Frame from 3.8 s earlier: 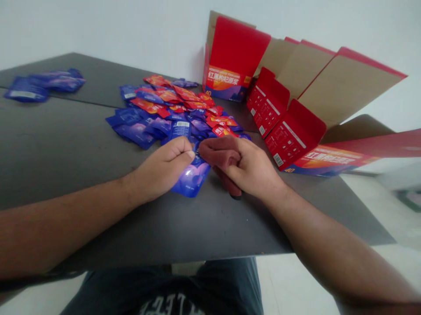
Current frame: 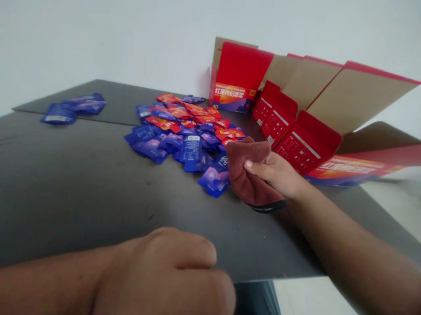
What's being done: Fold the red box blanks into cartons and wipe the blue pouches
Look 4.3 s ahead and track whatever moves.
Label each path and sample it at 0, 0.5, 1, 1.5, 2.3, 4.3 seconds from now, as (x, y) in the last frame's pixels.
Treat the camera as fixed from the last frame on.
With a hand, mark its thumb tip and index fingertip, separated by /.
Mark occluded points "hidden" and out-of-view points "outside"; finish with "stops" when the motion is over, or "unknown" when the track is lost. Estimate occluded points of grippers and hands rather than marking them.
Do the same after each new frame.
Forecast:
blue pouch: (218, 174) (218, 169) (217, 162) (212, 175) (212, 180) (212, 161)
reddish-brown cloth: (250, 175) (253, 176) (257, 176) (238, 169) (231, 174) (217, 185)

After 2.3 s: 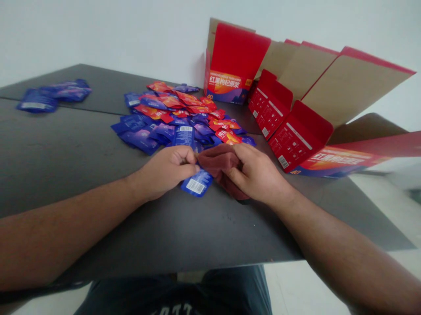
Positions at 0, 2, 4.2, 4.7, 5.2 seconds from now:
blue pouch: (203, 171) (202, 151) hidden (204, 155) hidden
reddish-brown cloth: (222, 165) (208, 176) (217, 167) (207, 181) (230, 155)
left hand: (200, 170)/(191, 170) (198, 156)/(189, 159) unknown
right hand: (226, 167)/(221, 161) (214, 181)/(206, 172) (223, 176)/(217, 168) (223, 178)/(215, 170) (230, 161)/(227, 151)

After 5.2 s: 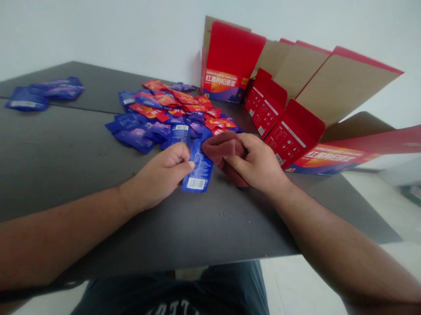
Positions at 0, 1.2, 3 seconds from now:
blue pouch: hidden (200, 167) (196, 154)
reddish-brown cloth: (226, 153) (227, 152) (212, 173)
right hand: (226, 159)/(223, 149) (227, 156)/(225, 148) (220, 178)/(212, 171)

